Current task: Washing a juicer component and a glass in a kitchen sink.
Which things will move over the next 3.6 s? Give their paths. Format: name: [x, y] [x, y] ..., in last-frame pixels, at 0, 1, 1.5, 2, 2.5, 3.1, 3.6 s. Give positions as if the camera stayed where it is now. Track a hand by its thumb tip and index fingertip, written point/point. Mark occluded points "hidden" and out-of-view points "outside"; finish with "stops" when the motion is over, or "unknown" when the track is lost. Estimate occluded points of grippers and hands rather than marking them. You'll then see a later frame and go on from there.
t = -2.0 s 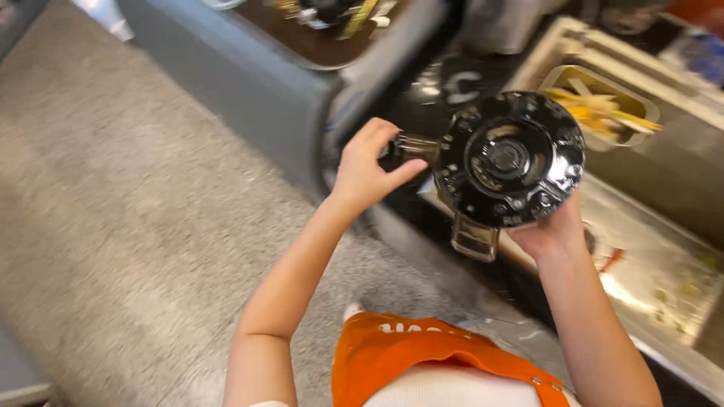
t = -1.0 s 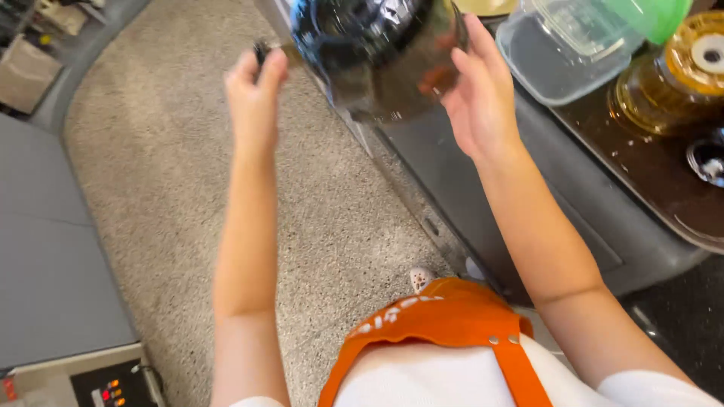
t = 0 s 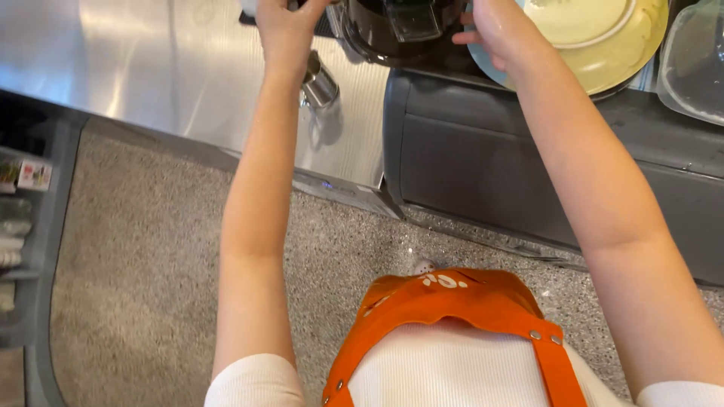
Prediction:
black translucent juicer bowl: [402, 23] [474, 137] [474, 137] hidden hidden hidden hidden
left hand: outside/[314, 4] [471, 282]/[472, 280] [541, 355]/[562, 353] outside outside outside outside
right hand: outside [536, 303]/[526, 296] outside outside outside outside outside

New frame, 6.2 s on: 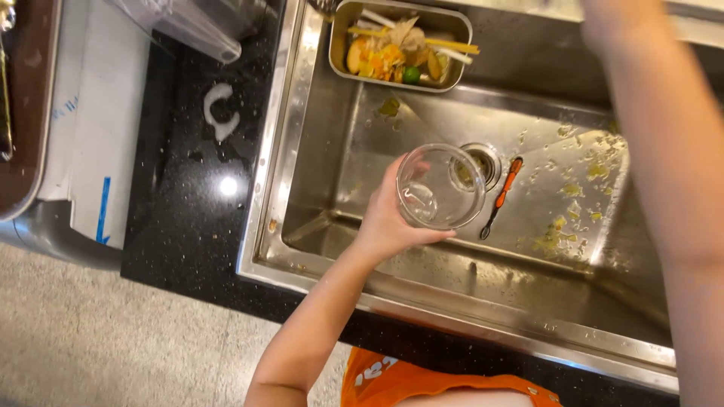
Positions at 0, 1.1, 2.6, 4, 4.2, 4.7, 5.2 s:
clear drinking glass: [437, 189] [496, 191] [454, 171] [465, 145] [494, 185] [489, 184] [468, 208]
blue scrubbing sponge: hidden [468, 179] [438, 189] [481, 162] [486, 161] [477, 185] [512, 183]
left hand: [450, 236]/[416, 150] [468, 204]/[509, 175] [425, 140]/[410, 110] [420, 123]/[442, 78] [445, 178]/[473, 102] [461, 226]/[470, 197] [464, 180]/[466, 176]
right hand: [528, 40]/outside [456, 225]/[457, 177] [436, 263]/[447, 183] [479, 159]/[481, 159] [495, 162]/[495, 151] [476, 183]/[465, 199] [485, 193]/[502, 170]

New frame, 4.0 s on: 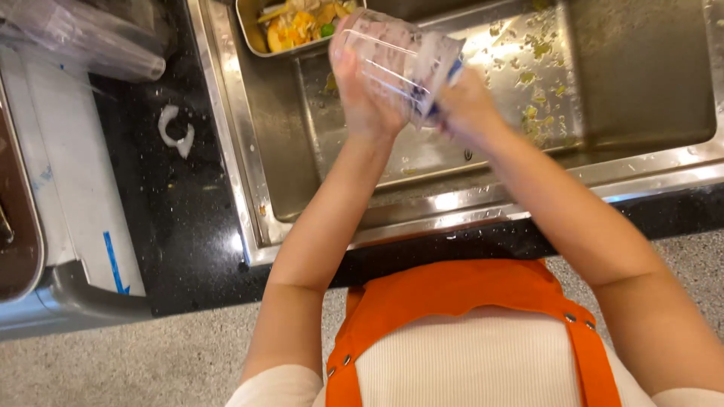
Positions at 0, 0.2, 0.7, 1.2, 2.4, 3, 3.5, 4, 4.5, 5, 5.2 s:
clear drinking glass: [398, 62] [425, 69] [436, 86] [439, 130] [372, 74] [440, 50] [427, 62] [458, 39] [462, 49] [453, 23] [442, 61]
blue scrubbing sponge: [439, 90] [442, 86] [443, 110] [466, 86] outside outside outside outside hidden hidden hidden
left hand: [348, 57]/[357, 18] [375, 79]/[377, 9] [433, 142]/[416, 98] [417, 99]/[426, 105] [329, 88]/[361, 72] [394, 49]/[434, 41] [389, 57]/[412, 50] [412, 45]/[458, 35] [463, 23]/[464, 5] [418, 21]/[460, 30] [401, 20]/[452, 12]
right hand: [430, 83]/[433, 83] [442, 74]/[440, 68] [434, 102]/[435, 126] [443, 104]/[447, 74] outside outside outside/[429, 15] [438, 53]/[467, 47] [485, 1]/[484, 27] [441, 17]/[470, 25] [421, 50]/[448, 41]

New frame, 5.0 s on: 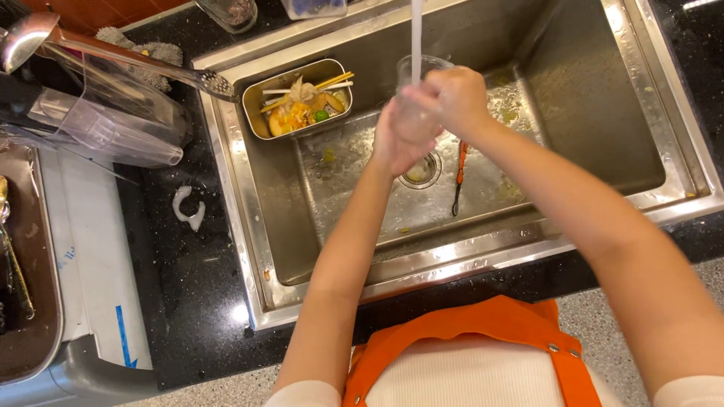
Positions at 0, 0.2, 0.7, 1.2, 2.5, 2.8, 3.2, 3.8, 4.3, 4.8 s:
clear drinking glass: [420, 99] [414, 129] [425, 114] [435, 88] [410, 80] [421, 75] [421, 93] [427, 86] [423, 89] [428, 97]
left hand: [391, 99]/[427, 103] [376, 101]/[418, 91] [415, 66]/[405, 91] [419, 77]/[437, 84] [412, 128]/[424, 103] [408, 46]/[424, 55] [421, 137]/[436, 107] [432, 94]/[435, 82] [433, 113]/[399, 107] [428, 56]/[417, 82]
right hand: [408, 96]/[433, 100] [394, 123]/[417, 114] [441, 71]/[408, 86] [429, 109]/[452, 77] [448, 55]/[402, 87] [431, 86]/[447, 64] [446, 65]/[414, 82] [433, 88]/[441, 62] [453, 66]/[402, 91] [459, 70]/[429, 77]

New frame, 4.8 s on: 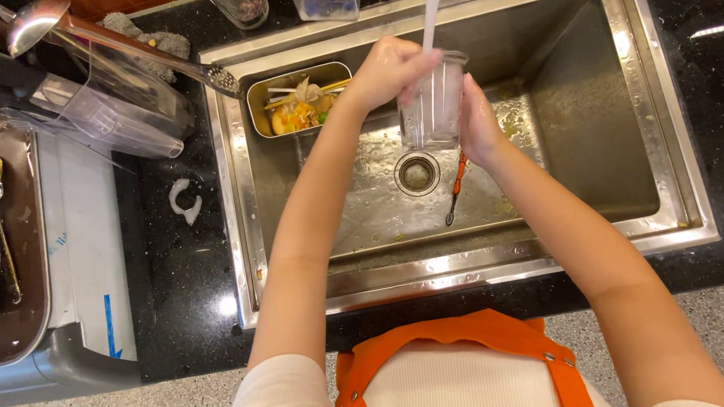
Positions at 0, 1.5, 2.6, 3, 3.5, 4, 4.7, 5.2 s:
clear drinking glass: [433, 99] [414, 121] [410, 172] [407, 196] [310, 309] [103, 382] outside outside
left hand: [436, 58]/[423, 84] [379, 112]/[416, 113] [433, 101]/[394, 77] [340, 164]/[388, 134] [293, 243]/[314, 197] [180, 281]/[219, 261] outside outside
right hand: [465, 75]/[436, 80] [456, 10]/[447, 21] [398, 179]/[418, 91] [410, 178]/[421, 93] [350, 286]/[319, 175] [180, 328]/[139, 276] outside outside

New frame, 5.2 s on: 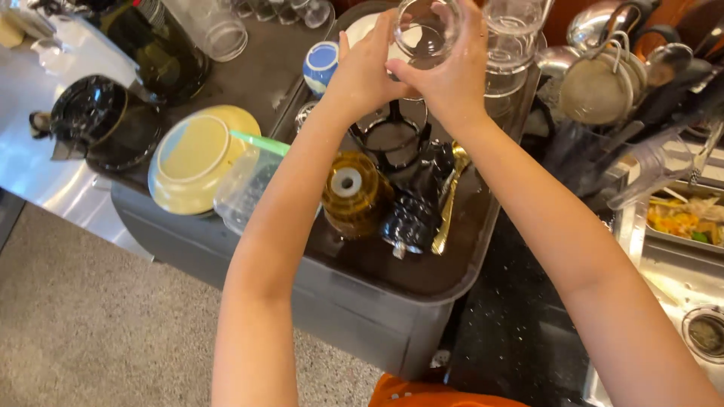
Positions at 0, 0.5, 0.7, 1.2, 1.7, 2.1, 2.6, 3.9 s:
clear drinking glass: [425, 36] [415, 15] [396, 10] [383, 19] [414, 17] outside outside outside
clear drinking glass: [515, 14] [515, 14] [515, 14] [515, 14] outside outside outside outside
left hand: [420, 96]/[400, 9] [424, 71]/outside [405, 75]/[387, 32] [392, 78]/[426, 13] [427, 59]/outside [443, 43]/outside [478, 60]/outside outside
right hand: [396, 65]/outside [404, 43]/outside [391, 45]/[431, 3] [398, 64]/[447, 29] outside outside outside outside

